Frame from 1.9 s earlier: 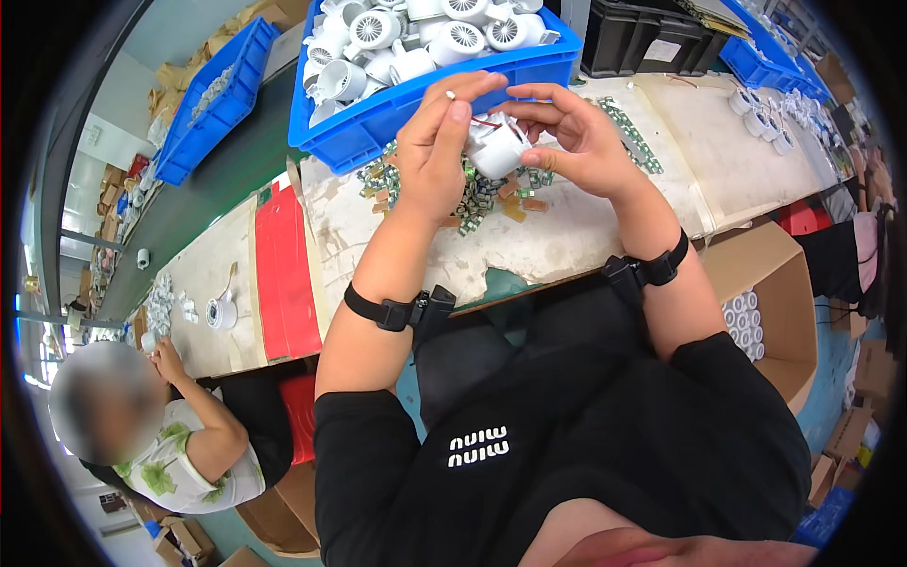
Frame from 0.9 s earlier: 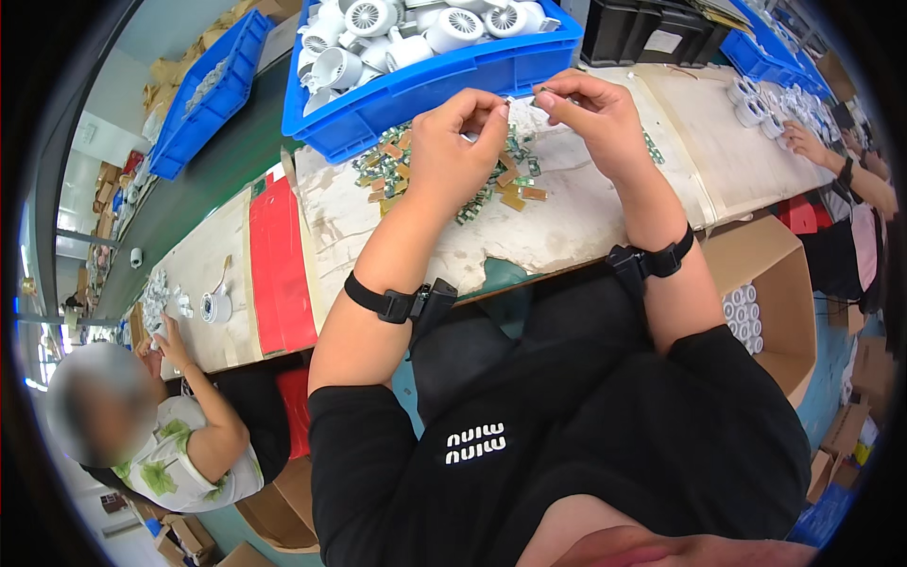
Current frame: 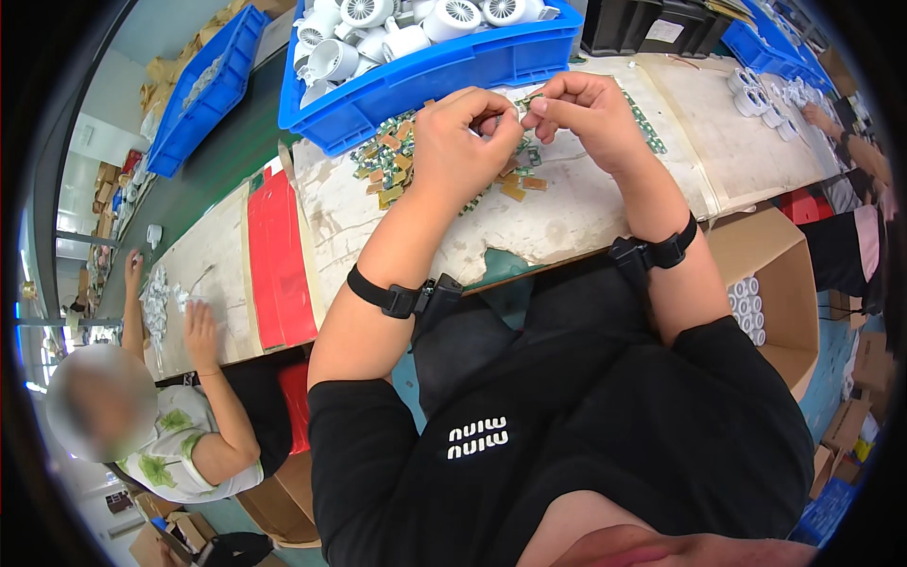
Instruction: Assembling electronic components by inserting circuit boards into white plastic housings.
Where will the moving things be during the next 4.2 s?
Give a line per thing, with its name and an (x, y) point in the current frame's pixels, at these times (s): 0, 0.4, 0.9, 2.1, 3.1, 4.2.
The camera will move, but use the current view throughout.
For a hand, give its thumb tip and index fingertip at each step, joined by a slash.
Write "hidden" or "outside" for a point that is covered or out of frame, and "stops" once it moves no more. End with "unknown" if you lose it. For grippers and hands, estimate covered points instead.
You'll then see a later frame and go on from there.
small green circuit board: (522, 106) (531, 104) hidden hidden (220, 288) (220, 288)
white cylindrical motor insert: hidden hidden hidden hidden (677, 101) (515, 78)
left hand: (510, 114)/(508, 116) (509, 115)/(506, 119) (395, 134)/(390, 135) (515, 188)/(504, 186) (207, 219)/(195, 216) (421, 65)/(474, 81)
right hand: (536, 104)/(534, 108) (534, 106)/(533, 112) (543, 147)/(552, 148) (518, 148)/(530, 150) (653, 89)/(650, 68) (537, 108)/(516, 62)

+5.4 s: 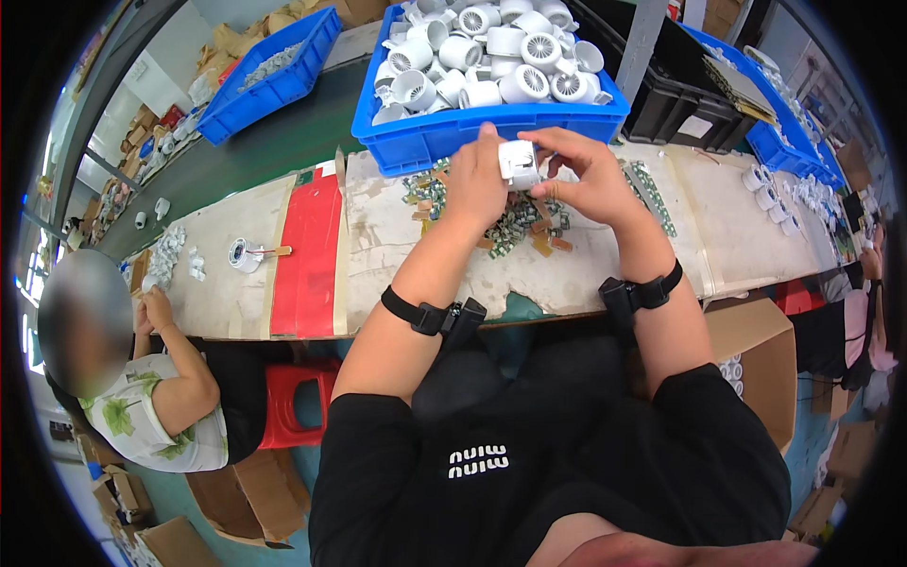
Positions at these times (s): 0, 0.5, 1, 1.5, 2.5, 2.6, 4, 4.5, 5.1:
white plastic fan housing: (517, 164) (499, 178) (506, 184) (524, 194) hidden hidden (214, 258) stops
small green circuit board: hidden hidden hidden (535, 140) hidden hidden hidden (244, 240) (244, 240)
white cylindrical motor insert: hidden hidden hidden hidden hidden hidden hidden (734, 163) (641, 89)
left hand: (492, 126)/(512, 149) (477, 123)/(498, 119) (497, 122)/(499, 120) (523, 153)/(522, 152) (524, 159)/(524, 157) (528, 161)/(526, 159) (264, 234)/(231, 226) (363, 82)/(335, 66) (497, 94)/(444, 71)
right hand: (535, 195)/(523, 140) (534, 179)/(540, 180) (542, 191)/(546, 184) (551, 139)/(547, 129) (550, 158)/(555, 165) (553, 158)/(559, 166) unknown

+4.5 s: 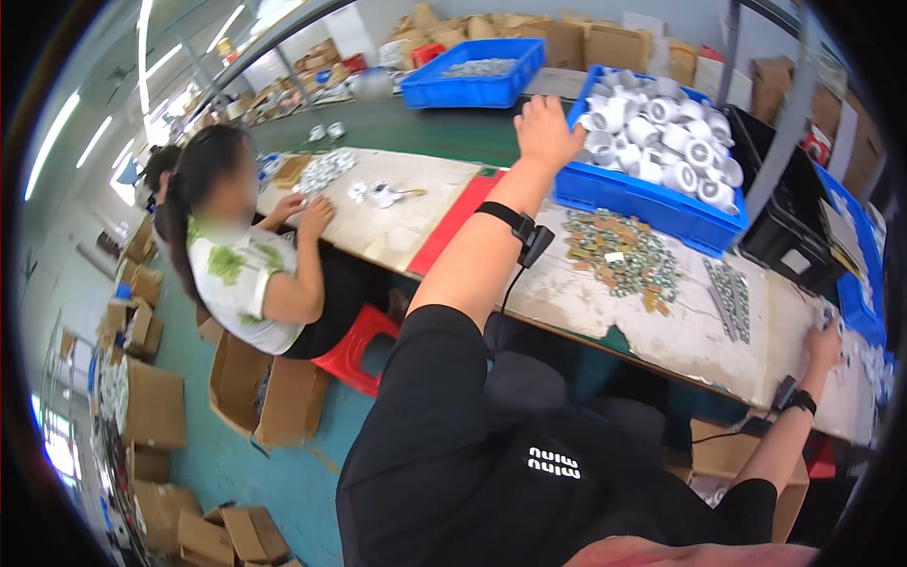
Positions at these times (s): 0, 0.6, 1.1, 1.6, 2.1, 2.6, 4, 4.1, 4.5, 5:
white plastic fan housing: hidden (649, 164) (670, 227) (664, 217) (678, 225) (652, 254) hidden hidden hidden hidden
white cylindrical motor insert: (825, 318) (770, 218) hidden hidden hidden hidden hidden hidden hidden hidden
left hand: (579, 124)/(563, 102) (670, 180)/(641, 146) (678, 256)/(669, 201) (662, 244)/(662, 196) (676, 246)/(684, 207) (661, 206)/(672, 218) (673, 233)/(671, 233) (674, 234)/(672, 233) (674, 235)/(672, 237) (653, 227)/(651, 226)
right hand: (817, 326)/(833, 315) (770, 225)/(780, 198) (690, 244)/(694, 211) (681, 246)/(681, 208) (684, 252)/(691, 214) (667, 258)/(672, 226) (689, 232)/(688, 229) (689, 234)/(688, 230) stops

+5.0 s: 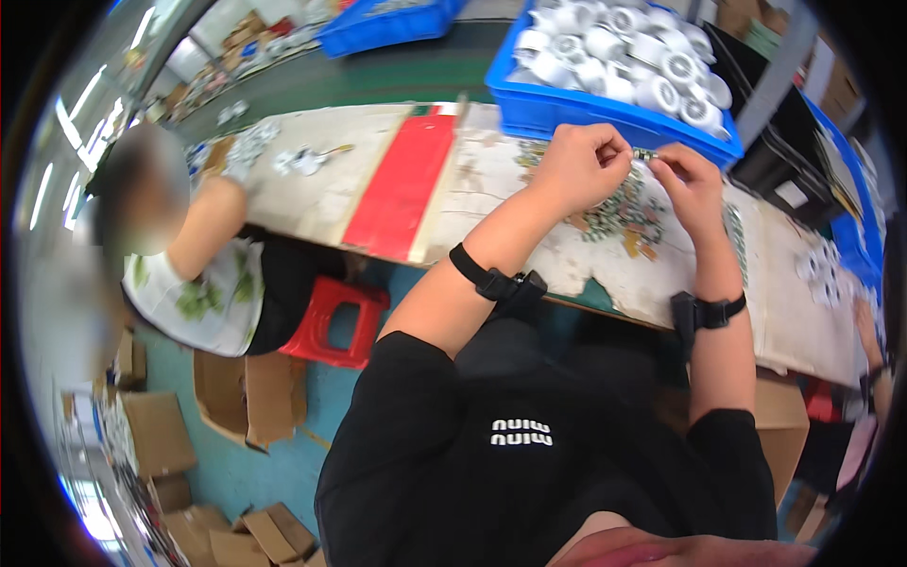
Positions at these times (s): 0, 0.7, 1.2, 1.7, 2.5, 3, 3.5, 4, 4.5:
white plastic fan housing: hidden hidden hidden (713, 117) (682, 169) (703, 179) (685, 179) (665, 201) (670, 214)
white cylindrical motor insert: hidden hidden (798, 189) (699, 142) hidden hidden hidden hidden hidden
left hand: (611, 151)/(608, 149) (353, 190)/(350, 153) (526, 102)/(524, 78) (649, 117)/(632, 71) (607, 144)/(642, 127) (621, 165)/(650, 134) (625, 155)/(633, 112) (613, 124)/(625, 127) (634, 150)/(638, 153)
right hand: (651, 160)/(650, 156) (779, 204)/(787, 194) (796, 200)/(805, 187) (710, 136)/(698, 131) (651, 184)/(653, 146) (655, 192)/(655, 155) (646, 165)/(636, 149) (638, 215)/(654, 212) (660, 154)/(661, 151)

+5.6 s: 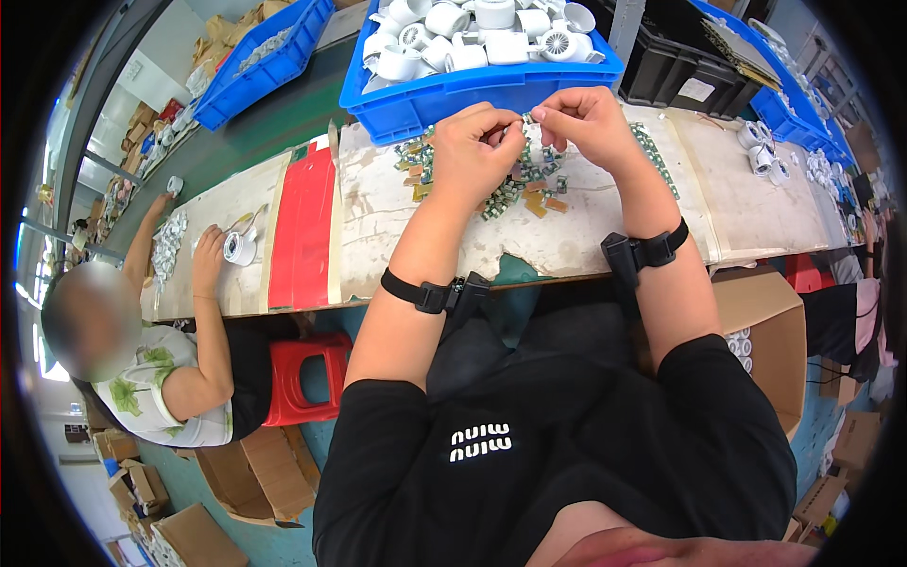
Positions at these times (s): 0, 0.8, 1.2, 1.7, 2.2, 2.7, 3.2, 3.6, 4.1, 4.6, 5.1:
white plastic fan housing: hidden (506, 175) (392, 193) (294, 218) (237, 238) stops
white plastic fan housing: hidden hidden hidden hidden hidden (390, 45) (488, 86) (496, 96) (513, 105) (502, 153) (501, 146)
white cylindrical motor insert: hidden hidden hidden hidden hidden (748, 140) (629, 87) (537, 109) hidden hidden hidden
left hand: (515, 127)/(516, 123) (518, 124)/(519, 130) (500, 120)/(501, 122) (299, 207)/(285, 201) (314, 160)/(282, 147) (420, 63)/(379, 49) (517, 109)/(495, 73) (518, 105)/(496, 74) (537, 127)/(517, 84) (465, 97)/(482, 100) (490, 108)/(494, 108)
right hand: (535, 114)/(539, 124) (533, 116)/(532, 123) (519, 115)/(513, 114) (519, 127)/(532, 143) (766, 148)/(771, 128) (752, 162)/(758, 144) (645, 101)/(639, 75) (547, 124)/(537, 83) (537, 138)/(529, 87) (515, 144)/(527, 140) (532, 128)/(537, 126)

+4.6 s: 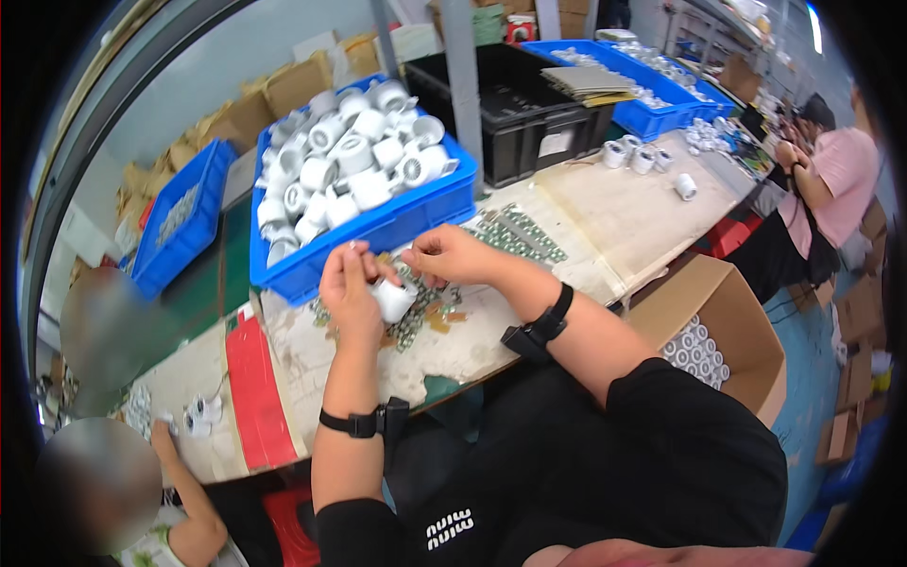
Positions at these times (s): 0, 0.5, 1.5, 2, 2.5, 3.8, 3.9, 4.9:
white plastic fan housing: (393, 298) (393, 290) hidden hidden hidden (203, 416) stops
white plastic fan housing: hidden hidden hidden hidden hidden (274, 222) (272, 220) (375, 233)
white cylindrical motor insert: (685, 186) (685, 186) (685, 186) (685, 186) (685, 186) hidden hidden (369, 220)
left hand: (356, 246)/(372, 242) (381, 247)/(384, 245) (409, 255)/(408, 253) (406, 252)/(407, 251) (402, 261)/(402, 268) (281, 227)/(263, 216) (280, 224)/(262, 213) (387, 242)/(391, 239)
right hand: (411, 270)/(423, 261) (424, 247)/(427, 244) (423, 238)/(423, 242) (421, 243)/(421, 248) (414, 252)/(412, 249) (676, 175)/(677, 159) (668, 174)/(672, 157) (413, 206)/(405, 180)

